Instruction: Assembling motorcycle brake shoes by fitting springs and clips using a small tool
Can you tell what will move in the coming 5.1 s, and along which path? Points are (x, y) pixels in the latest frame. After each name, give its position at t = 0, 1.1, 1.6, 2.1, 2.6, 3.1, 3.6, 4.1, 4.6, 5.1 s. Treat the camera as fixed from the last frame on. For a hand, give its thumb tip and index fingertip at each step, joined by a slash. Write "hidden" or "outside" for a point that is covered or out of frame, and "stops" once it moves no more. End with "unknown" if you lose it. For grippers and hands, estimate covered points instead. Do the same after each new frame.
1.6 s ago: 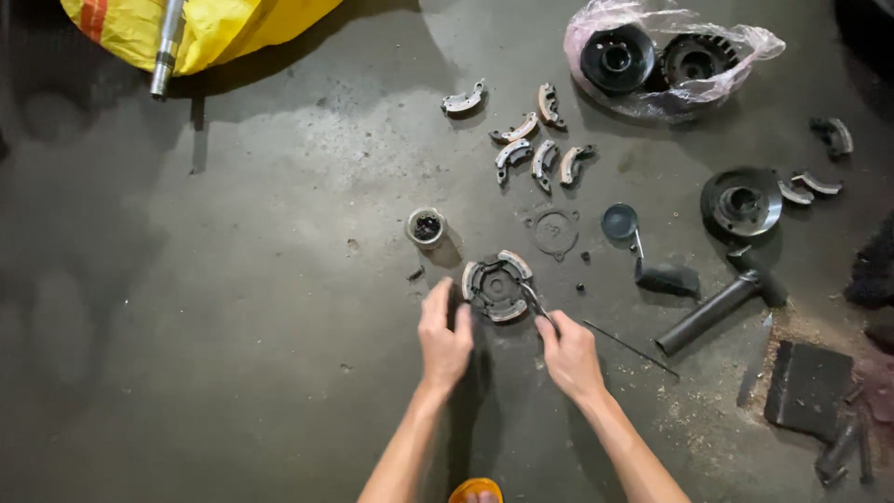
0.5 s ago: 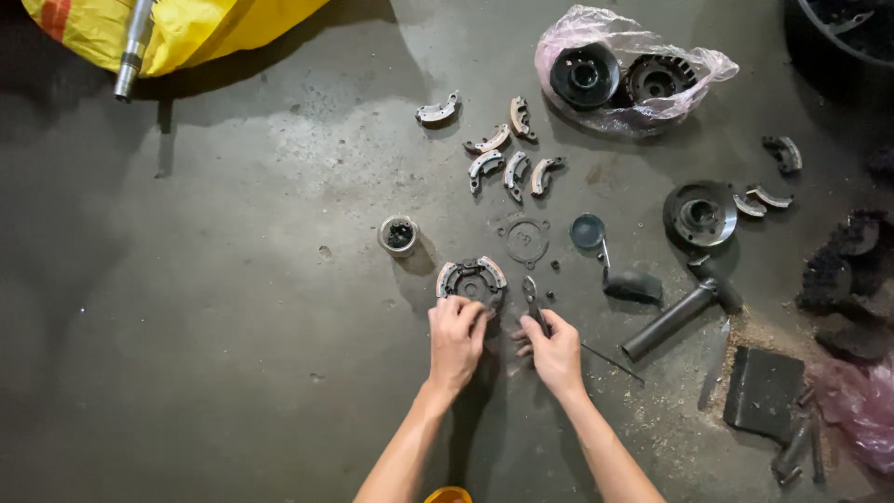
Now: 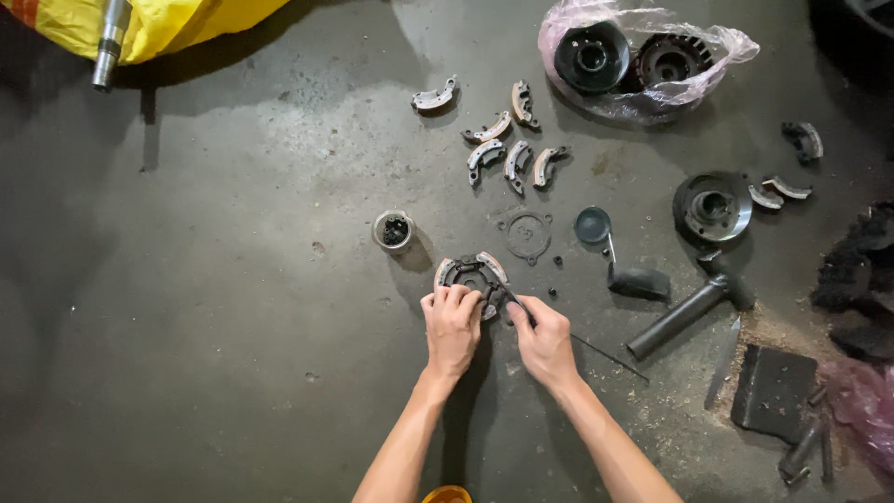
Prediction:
round three-shoe clutch assembly: (471, 285) (505, 321) (511, 324) (512, 325) (514, 326) (512, 324) (508, 344) (513, 324) (510, 305) (510, 308)
dark-handled pliers: (517, 305) (608, 286) stops
thin metal rod tool: (609, 356) (535, 326) (522, 318) (515, 325) (508, 334) (502, 332) (524, 314) (548, 294) (526, 305) (518, 306)
left hand: (483, 301)/(482, 302) (497, 356)/(495, 288) (499, 335)/(477, 295) (503, 334)/(489, 293) (501, 333)/(488, 299) (497, 330)/(486, 303) (490, 327)/(484, 316) (488, 363)/(515, 301) (498, 329)/(476, 298) (498, 318)/(486, 281)
right hand: (512, 306)/(506, 302) (546, 333)/(546, 327) (529, 321)/(538, 324) (525, 329)/(526, 334) (518, 343)/(513, 345) (513, 340)/(508, 342) (503, 322)/(507, 324) (563, 302)/(566, 305) (534, 309)/(542, 314) (530, 312)/(533, 312)

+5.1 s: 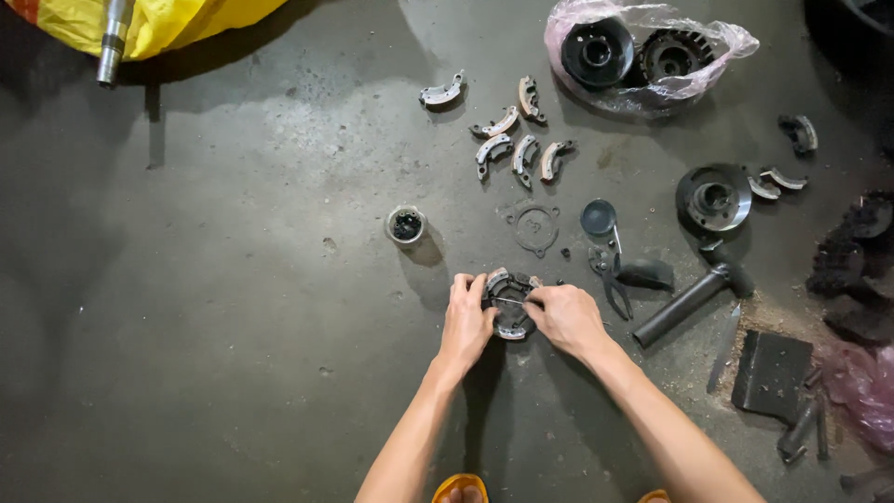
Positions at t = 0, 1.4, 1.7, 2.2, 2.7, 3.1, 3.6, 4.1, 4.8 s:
round three-shoe clutch assembly: (510, 305) (503, 328) (507, 325) (514, 311) (512, 301) (517, 312) (523, 315) (525, 316) (511, 324)
thin metal rod tool: (520, 302) hidden hidden (565, 306) (530, 305) (529, 307) (519, 321) (516, 324) hidden
left hand: (498, 314)/(486, 278) (491, 303)/(483, 293) (493, 301)/(488, 293) (509, 340)/(517, 278) (505, 318)/(471, 287) (504, 324)/(493, 284) (512, 320)/(501, 288) (511, 321)/(499, 296) (503, 311)/(494, 301)
right hand: (531, 308)/(533, 308) (497, 288)/(498, 294) (504, 281)/(507, 286) (575, 322)/(570, 321) (543, 312)/(547, 312) (537, 313)/(543, 316) (528, 334)/(529, 332) (526, 335)/(523, 336) (507, 316)/(520, 330)

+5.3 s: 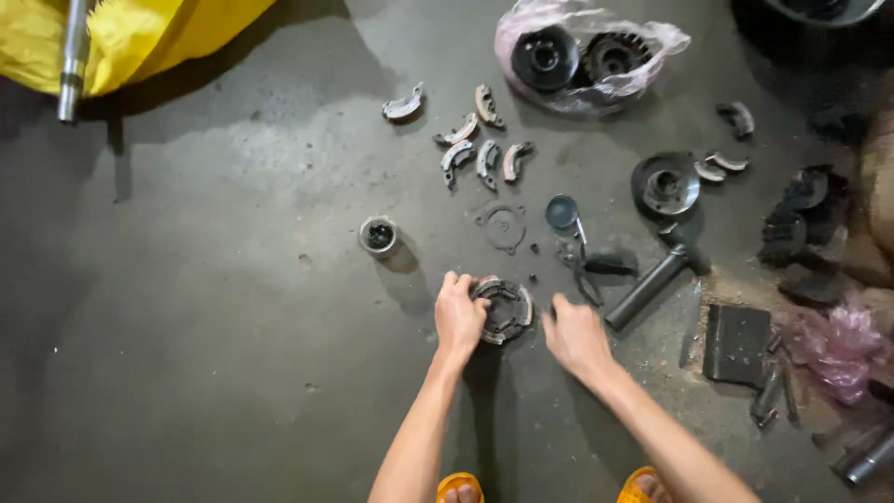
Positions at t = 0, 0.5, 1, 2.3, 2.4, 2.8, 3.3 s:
round three-shoe clutch assembly: (500, 310) (486, 293) (483, 290) (490, 292) (491, 293) (487, 287) (482, 291)
dark-handled pliers: (580, 272) (587, 280) (541, 319) (523, 284) stops
left hand: (490, 304)/(476, 291) (487, 307)/(455, 264) (488, 325)/(467, 262) (488, 321)/(487, 273) (467, 338)/(483, 272) (508, 313)/(464, 263) (488, 305)/(482, 262)
right hand: (548, 320)/(557, 311) (584, 307)/(598, 299) (544, 328)/(542, 308) (516, 275)/(505, 273) (527, 272)/(519, 263) (530, 274)/(514, 277) (522, 275)/(514, 273)

